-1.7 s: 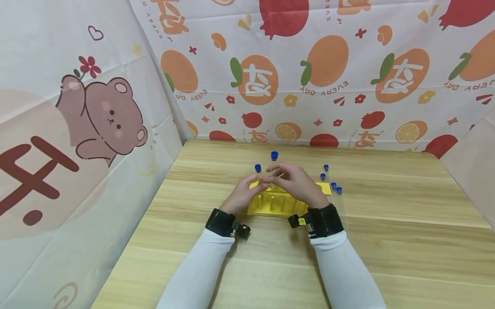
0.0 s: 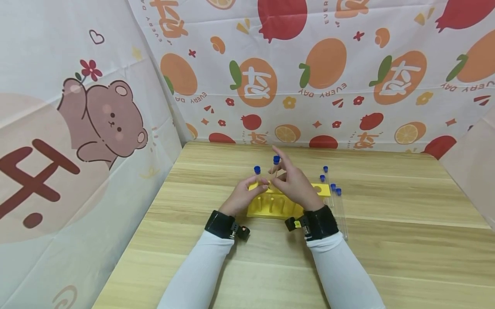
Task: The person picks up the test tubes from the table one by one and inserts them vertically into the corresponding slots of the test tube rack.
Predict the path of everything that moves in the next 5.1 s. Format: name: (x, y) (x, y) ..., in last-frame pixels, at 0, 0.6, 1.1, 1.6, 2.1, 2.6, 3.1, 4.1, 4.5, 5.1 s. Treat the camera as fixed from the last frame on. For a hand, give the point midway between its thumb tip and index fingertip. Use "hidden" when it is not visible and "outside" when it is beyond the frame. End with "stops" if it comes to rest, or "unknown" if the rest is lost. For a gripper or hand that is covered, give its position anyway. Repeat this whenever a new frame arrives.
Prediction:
clear test tube with blue cap: (273, 177) (271, 183) (271, 185) stops
right hand: (258, 164) (252, 170) (250, 172) (249, 173) (249, 172) (252, 171) (251, 174) (285, 158) (321, 155) (323, 178)

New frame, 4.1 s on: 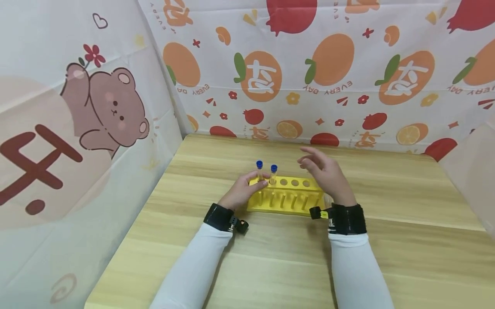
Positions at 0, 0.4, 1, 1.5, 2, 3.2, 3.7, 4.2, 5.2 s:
clear test tube with blue cap: (343, 212) (343, 212) (343, 212) (342, 210) (345, 212) (352, 180) (347, 178) (347, 175) (355, 155)
right hand: (288, 154) (324, 153) (324, 176) (321, 184) (325, 182) (336, 158) (329, 173) (328, 174) (338, 147)

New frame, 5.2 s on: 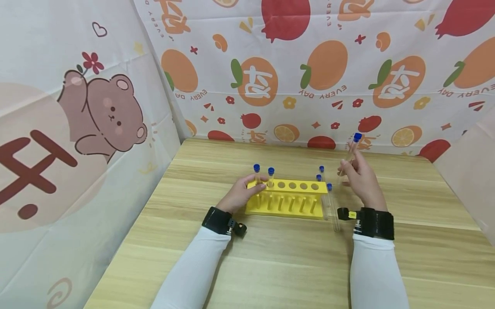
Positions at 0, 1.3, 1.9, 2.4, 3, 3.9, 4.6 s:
clear test tube with blue cap: (349, 157) (325, 158) (313, 160) (303, 163) (299, 163) (289, 169) (286, 173)
right hand: (333, 149) (308, 152) (297, 153) (287, 156) (283, 156) (272, 161) (267, 169)

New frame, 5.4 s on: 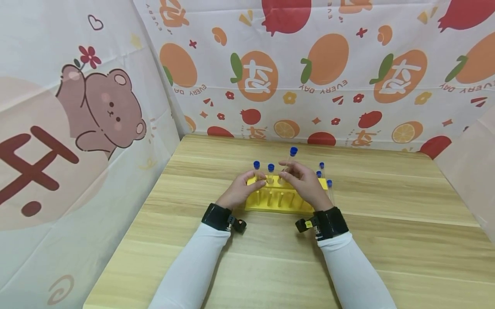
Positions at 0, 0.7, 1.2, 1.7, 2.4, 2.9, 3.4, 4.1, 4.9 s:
clear test tube with blue cap: (287, 169) (286, 169) (287, 167) (290, 166) (287, 168) (286, 171) (284, 175) (283, 179) (283, 181)
right hand: (267, 169) (266, 167) (268, 167) (282, 157) (276, 160) (273, 162) (272, 166) stops

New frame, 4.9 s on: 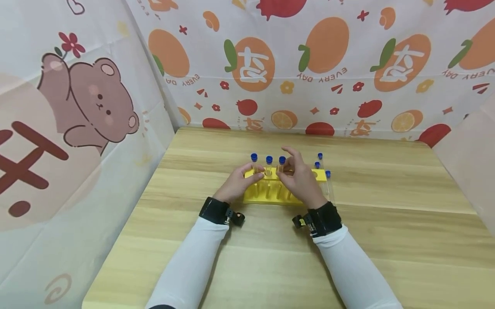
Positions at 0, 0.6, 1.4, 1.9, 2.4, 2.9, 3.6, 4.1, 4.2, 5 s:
right hand: (267, 162) (270, 157) (308, 144) (318, 155) (319, 168) (318, 172) (314, 176) stops

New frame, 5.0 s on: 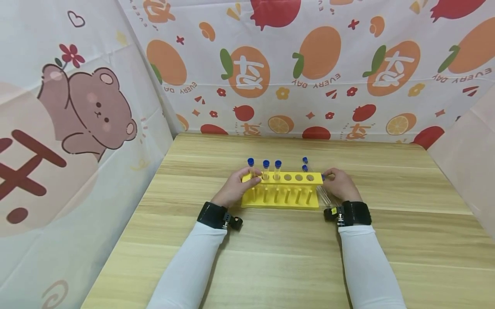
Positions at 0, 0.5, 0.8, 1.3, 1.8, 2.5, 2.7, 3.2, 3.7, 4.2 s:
clear test tube with blue cap: (330, 194) (331, 194) (331, 191) (334, 176) (335, 162) (329, 156) stops
right hand: (311, 180) (311, 179) (311, 175) (317, 157) (318, 143) (313, 140) (314, 141) (312, 145) (311, 149) (309, 150)

